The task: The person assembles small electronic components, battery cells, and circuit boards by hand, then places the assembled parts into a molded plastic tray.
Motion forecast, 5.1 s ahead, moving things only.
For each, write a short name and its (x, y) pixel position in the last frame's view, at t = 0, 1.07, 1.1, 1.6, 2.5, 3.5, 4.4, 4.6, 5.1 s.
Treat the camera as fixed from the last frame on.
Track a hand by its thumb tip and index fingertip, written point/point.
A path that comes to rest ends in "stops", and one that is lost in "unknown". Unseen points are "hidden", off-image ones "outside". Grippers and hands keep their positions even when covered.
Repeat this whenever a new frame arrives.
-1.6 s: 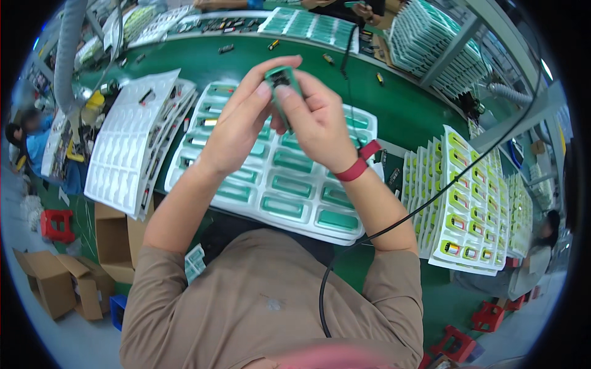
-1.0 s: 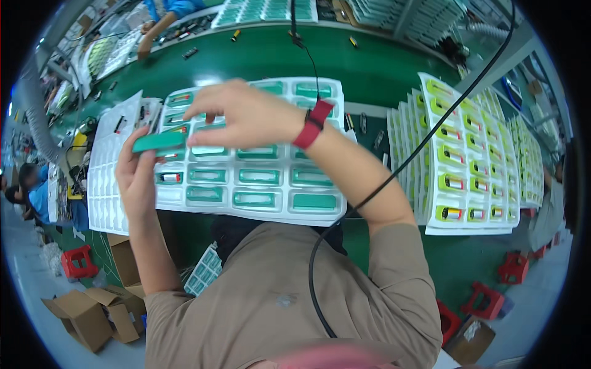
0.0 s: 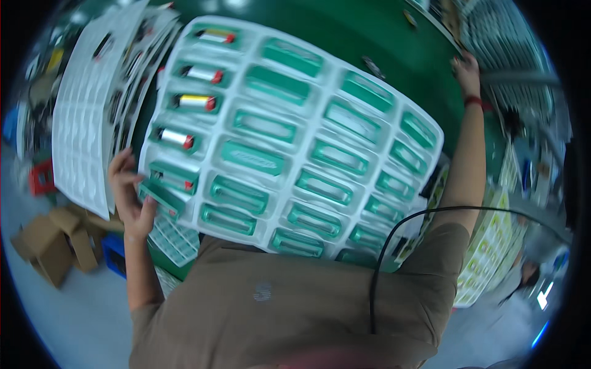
green plastic case: (292, 57) (305, 7) (288, 5) (338, 45) (364, 63) (349, 53) (370, 62) (369, 58) (387, 66)
red-tipped battery with circuit board: hidden (419, 70) (408, 67) (395, 77) (371, 68) (360, 62) (379, 69) (377, 63) (391, 69)
left hand: (148, 195)/(137, 178) (296, 18)/(306, 6) (280, 5)/outside (327, 20)/(346, 30) (340, 34)/(369, 47) (339, 58)/(356, 44) (364, 52)/(377, 37) (361, 49)/(375, 30) (391, 79)/(398, 35)
right hand: (452, 57)/(458, 52) (444, 95)/(439, 74) (428, 88)/(424, 68) (420, 95)/(425, 70) (400, 79)/(402, 62) (380, 84)/(387, 57) (404, 96)/(395, 60) (413, 94)/(400, 55) (420, 89)/(407, 57)

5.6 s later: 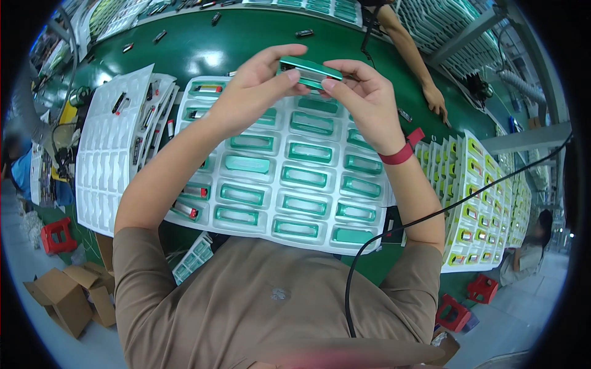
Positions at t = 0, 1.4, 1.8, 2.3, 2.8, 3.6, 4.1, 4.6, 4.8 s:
green plastic case: (310, 74) (269, 78) (233, 61) (293, 108) (279, 73) hidden hidden hidden hidden
green plastic case: (263, 117) (263, 117) (263, 117) (263, 117) (263, 117) (268, 98) (284, 91) stops
red-tipped battery with circuit board: (310, 79) (269, 79) (236, 67) (295, 114) (277, 73) hidden hidden hidden hidden
red-tipped battery with circuit board: (404, 115) hidden (402, 84) (335, 124) (325, 115) (313, 105) (326, 96) (286, 91) (285, 92)
left hand: (297, 77)/(307, 57) (260, 75)/(272, 71) (238, 65)/(270, 63) (274, 107)/(287, 88) (246, 89)/(247, 69) (253, 91)/(265, 85) (260, 83)/(282, 79) (261, 79)/(288, 76) (258, 77)/(286, 74)
right hand: (326, 84)/(323, 66) (420, 119)/(421, 115) (410, 76)/(405, 68) (301, 130)/(301, 93) (287, 75)/(287, 68) (315, 103)/(306, 75) (327, 101)/(321, 78) (313, 110)/(301, 99) (316, 111)/(304, 101)

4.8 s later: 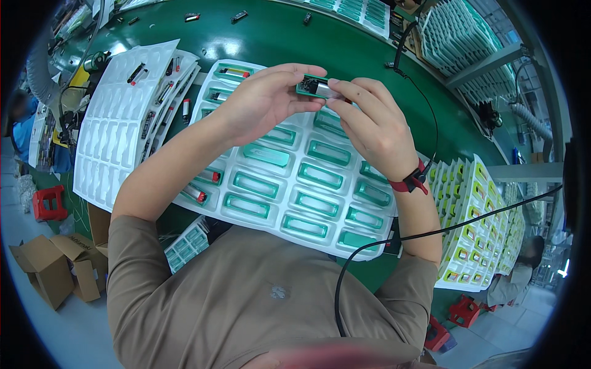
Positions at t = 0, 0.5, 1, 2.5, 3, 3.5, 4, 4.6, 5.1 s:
green plastic case: (319, 88) (322, 90) (314, 94) (288, 107) stops
green plastic case: (276, 136) (276, 136) (276, 136) (276, 136) (276, 99) (293, 110) (302, 103) (320, 100) (323, 103)
red-tipped battery with circuit board: (321, 89) (326, 91) hidden (289, 106) stops
red-tipped battery with circuit board: hidden hidden hidden (425, 74) (393, 91) (370, 95) (360, 107) (346, 111) (327, 105)
left hand: (297, 69)/(323, 73) (313, 84)/(325, 76) (294, 100)/(313, 80) (271, 133)/(275, 124) (269, 81)/(283, 88) (290, 87)/(311, 93) (300, 80)/(314, 89) (294, 75)/(326, 83) (298, 68)/(332, 88)
right hand: (347, 114)/(339, 102) (342, 104)/(344, 81) (339, 105)/(345, 86) (419, 73)/(422, 71) (397, 97)/(387, 80) (383, 98)/(374, 85) (369, 122)/(367, 105) (370, 129)/(374, 121) (351, 120)/(352, 111)

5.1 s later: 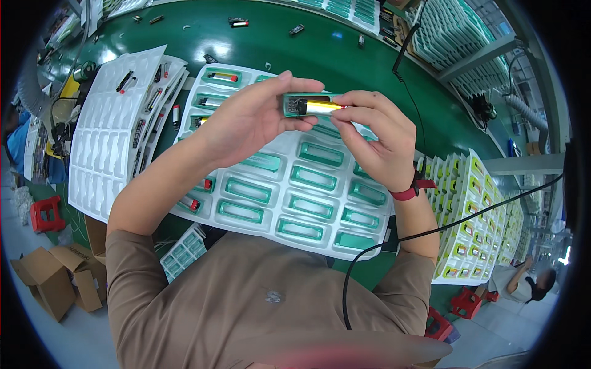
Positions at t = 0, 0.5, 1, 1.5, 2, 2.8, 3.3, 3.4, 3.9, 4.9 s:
green plastic case: (312, 104) (314, 106) (311, 102) (310, 104) (296, 85) (267, 137) (273, 138) stops
green plastic case: (260, 161) (260, 161) (260, 161) (260, 161) (260, 161) (260, 161) (260, 155) (261, 158) (289, 109) (300, 122)
red-tipped battery with circuit board: (316, 107) (315, 106) (316, 102) hidden hidden (267, 137) hidden hidden hidden hidden
red-tipped battery with circuit board: hidden hidden hidden hidden hidden hidden (418, 86) (399, 89) (323, 119) (305, 121)
left hand: (284, 70)/(321, 88) (288, 73)/(324, 92) (304, 105)/(319, 92) (289, 112)/(304, 90) (278, 88)/(288, 70) (254, 135)/(264, 122) (250, 163)/(262, 146) (250, 161)/(263, 145) (276, 100)/(298, 96) (283, 101)/(311, 107)
right hand: (341, 121)/(342, 112) (343, 123)/(336, 110) (340, 119)/(330, 103) (333, 123)/(336, 102) (314, 106)/(320, 91) (424, 129)/(424, 131) (416, 96)/(418, 89) (404, 101)/(402, 90) (333, 131)/(333, 110) (330, 143)/(319, 127)

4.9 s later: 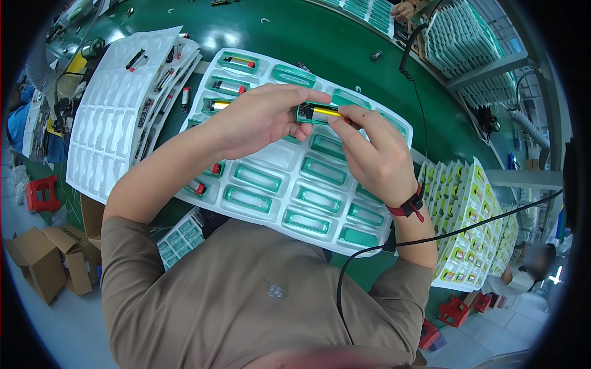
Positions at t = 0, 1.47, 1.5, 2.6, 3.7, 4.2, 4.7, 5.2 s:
green plastic case: (319, 113) (273, 154) stops
green plastic case: (257, 178) (257, 178) (257, 178) (260, 180) (318, 103) (326, 105) stops
red-tipped battery with circuit board: (324, 113) (275, 153) stops
red-tipped battery with circuit board: hidden hidden hidden (401, 62) (368, 126) (334, 108) (331, 105) (321, 105)
left hand: (305, 91)/(330, 100) (249, 153)/(266, 144) (250, 152)/(267, 142) (247, 176)/(254, 164) (297, 113)/(318, 95) (296, 99)/(324, 92) (316, 106)/(329, 93) (305, 109)/(314, 93)
right hand: (347, 138)/(339, 121) (374, 79)/(372, 76) (369, 78)/(366, 75) (413, 66)/(404, 50) (374, 135)/(378, 112) (346, 123)/(356, 110) (344, 120)/(343, 105) (346, 120)/(347, 101)

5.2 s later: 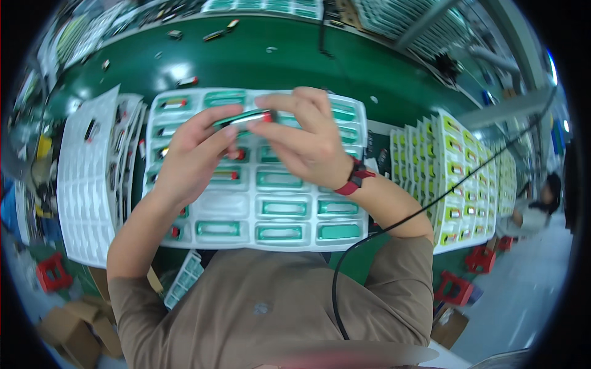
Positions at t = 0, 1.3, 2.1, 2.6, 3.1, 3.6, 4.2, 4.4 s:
green plastic case: (245, 120) (222, 202) stops
green plastic case: (218, 229) (218, 229) (214, 217) (224, 153) (248, 142) (251, 136) (253, 148) (253, 146)
red-tipped battery with circuit board: (248, 120) hidden (224, 204) stops
red-tipped battery with circuit board: hidden hidden (322, 85) (267, 148) (250, 144) (254, 138) (251, 152) (250, 156)
left hand: (232, 131)/(240, 110) (203, 206)/(211, 189) (206, 234)/(210, 214) (215, 154)/(221, 123) (214, 139)/(249, 125) (241, 151)/(255, 128) (227, 159)/(244, 129) (230, 159)/(247, 135)
right hand: (272, 127)/(261, 110) (348, 85)/(347, 77) (328, 86)/(318, 77) (285, 156)/(266, 137) (276, 151)/(264, 143) (275, 148)/(266, 130) (272, 153)/(272, 135) (271, 156)/(266, 135)

